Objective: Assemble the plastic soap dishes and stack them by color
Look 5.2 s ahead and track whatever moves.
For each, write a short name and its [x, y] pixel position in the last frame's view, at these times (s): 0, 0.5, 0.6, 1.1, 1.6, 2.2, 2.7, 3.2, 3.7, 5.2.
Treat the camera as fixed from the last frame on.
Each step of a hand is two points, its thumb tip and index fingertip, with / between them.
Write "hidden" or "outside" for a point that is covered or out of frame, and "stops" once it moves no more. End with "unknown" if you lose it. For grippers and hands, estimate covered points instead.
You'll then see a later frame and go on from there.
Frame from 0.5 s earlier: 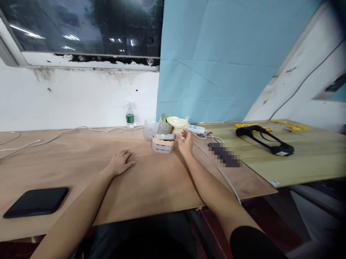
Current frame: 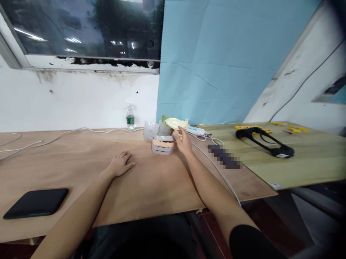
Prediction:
cream soap dish base: [177, 124] [148, 149] [143, 163] [145, 167] [142, 162] [138, 167] stops
gray slotted soap tray: [164, 138] [164, 138] [164, 138] [164, 138] [164, 139] [141, 156] [144, 161] [139, 153] [141, 157] [143, 155]
left hand: [135, 163]/[131, 154] [134, 162]/[131, 151] [133, 161]/[132, 150] [137, 164]/[136, 152] [138, 164]/[138, 156] [135, 161]/[132, 145] [133, 156]/[135, 152] [128, 152]/[131, 151] [132, 154]/[136, 156] [135, 158]/[134, 149]
right hand: [176, 134]/[179, 126] [160, 150]/[160, 147] [153, 154]/[155, 153] [162, 145]/[163, 141] [169, 141]/[173, 135] [152, 154]/[152, 149] [152, 153]/[150, 151] [153, 152]/[151, 148] [150, 158]/[150, 149] [154, 153]/[152, 147]

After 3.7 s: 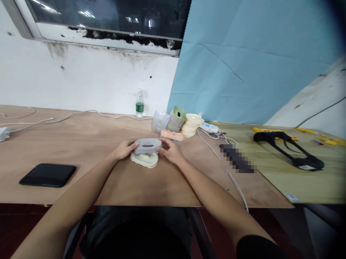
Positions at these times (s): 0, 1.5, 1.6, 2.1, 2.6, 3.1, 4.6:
left hand: [139, 143]/[142, 145] [141, 147]/[140, 138] [141, 147]/[139, 137] [142, 152]/[141, 142] [141, 159]/[139, 143] [143, 160]/[144, 141] [145, 160]/[146, 146]
right hand: [157, 149]/[158, 140] [161, 144]/[160, 137] [160, 145]/[159, 137] [158, 150]/[157, 140] [158, 155]/[156, 143] [157, 157]/[156, 143] [156, 158]/[154, 144]

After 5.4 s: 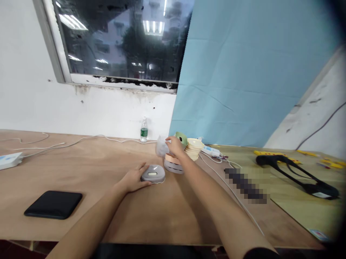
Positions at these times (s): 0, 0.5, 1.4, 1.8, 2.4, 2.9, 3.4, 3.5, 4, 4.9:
gray slotted soap tray: [154, 174] [152, 176] [153, 175] [153, 174] [149, 176] [143, 165] [126, 156] [123, 155] [115, 153] [116, 154]
clear soap dish lid: [163, 142] [152, 166] [153, 170] [153, 169] [148, 170] [141, 161] [126, 152] [123, 152] [115, 150] [116, 150]
left hand: [150, 184]/[149, 165] [145, 170]/[140, 152] [146, 170]/[144, 165] [144, 168]/[142, 162] [149, 172]/[148, 164] [144, 175]/[151, 164] [135, 167]/[132, 156] [133, 165]/[128, 155] [125, 162]/[114, 153] [126, 161]/[116, 153]
right hand: [167, 141]/[166, 140] [162, 166]/[163, 164] [160, 166]/[158, 167] [160, 167]/[159, 171] [155, 174]/[158, 180] [157, 172]/[158, 177] [172, 163]/[169, 164] [192, 153]/[188, 152] [196, 150]/[201, 143] [198, 151]/[200, 145]

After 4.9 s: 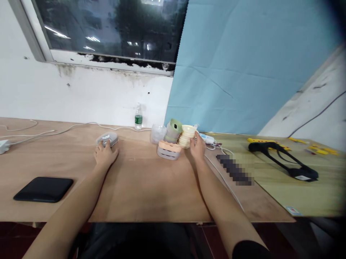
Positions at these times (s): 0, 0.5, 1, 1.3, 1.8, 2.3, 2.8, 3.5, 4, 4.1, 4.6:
cream soap dish base: [189, 129] [194, 124] [144, 167] [146, 166] [148, 163] [146, 169] [146, 169] [146, 169] hidden hidden hidden
pink slotted soap tray: [170, 146] [170, 146] [170, 146] [166, 146] [166, 141] [146, 153] [149, 157] [145, 164] [149, 163] stops
left hand: [118, 148]/[108, 140] [120, 146]/[110, 137] [143, 163]/[144, 158] [144, 168]/[144, 159] [143, 159]/[138, 142] [138, 152]/[134, 145] [140, 153]/[138, 147] [137, 158]/[135, 161] [140, 157]/[138, 154] [141, 158]/[139, 155] [139, 156]/[136, 145]
right hand: [192, 139]/[195, 132] [187, 139]/[191, 137] [150, 165]/[158, 169] [171, 147]/[173, 144] [174, 149]/[175, 145] [158, 155]/[158, 148] [159, 151]/[157, 148] [153, 157]/[150, 155] [161, 136]/[159, 130] [160, 133]/[160, 127] [156, 137]/[157, 133]

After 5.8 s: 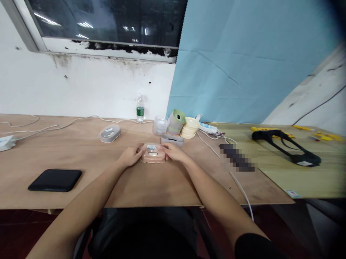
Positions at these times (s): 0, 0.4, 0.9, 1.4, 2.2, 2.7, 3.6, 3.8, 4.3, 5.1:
gray slotted soap tray: [110, 135] [110, 135] [110, 135] [118, 135] [117, 135] [109, 136] stops
clear soap dish lid: [110, 132] [110, 132] [110, 132] [119, 131] [118, 132] [109, 133] stops
pink slotted soap tray: [154, 155] [145, 157] [142, 159] [139, 152] [134, 139] [127, 137] stops
clear soap dish lid: [153, 150] [145, 152] [143, 154] [140, 147] [134, 134] [127, 133] stops
cream soap dish base: [192, 122] [192, 122] [192, 122] [192, 122] [192, 122] [192, 122] [193, 120] [152, 137] [152, 153] [153, 158]
left hand: [145, 149]/[144, 144] [134, 139]/[133, 136] [131, 138]/[129, 135] [121, 137]/[116, 132] [134, 144]/[132, 134] [130, 142]/[127, 132] [141, 147]/[139, 135] [141, 147]/[135, 131] [141, 150]/[142, 145] [142, 149]/[143, 144]
right hand: [159, 147]/[159, 150] [158, 145]/[162, 155] [150, 160]/[157, 160] [144, 158]/[144, 148] [173, 135]/[172, 129] [197, 130]/[203, 124] [199, 129]/[201, 124] [160, 140]/[160, 139] [157, 151]/[164, 161] [166, 142]/[166, 139]

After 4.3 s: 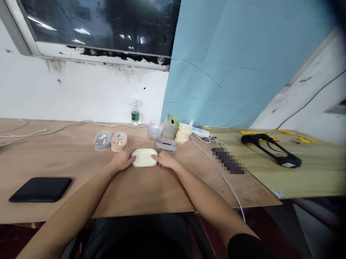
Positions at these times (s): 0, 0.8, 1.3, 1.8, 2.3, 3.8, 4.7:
gray slotted soap tray: [167, 144] [163, 142] [144, 151] [145, 154] [145, 157] [141, 159] [145, 159]
clear soap dish lid: [156, 126] [156, 126] [156, 126] [156, 126] [156, 126] [152, 129] [146, 151]
left hand: [135, 155]/[137, 150] [136, 154]/[137, 148] [137, 153]/[137, 143] [137, 151]/[135, 142] [137, 154]/[137, 154] [137, 151]/[132, 141] [137, 148]/[136, 144]
right hand: [151, 156]/[158, 165] [160, 146]/[160, 144] [146, 158]/[144, 149] [154, 148]/[152, 141] [153, 149]/[152, 148] [157, 137]/[161, 135] [155, 144]/[155, 151]

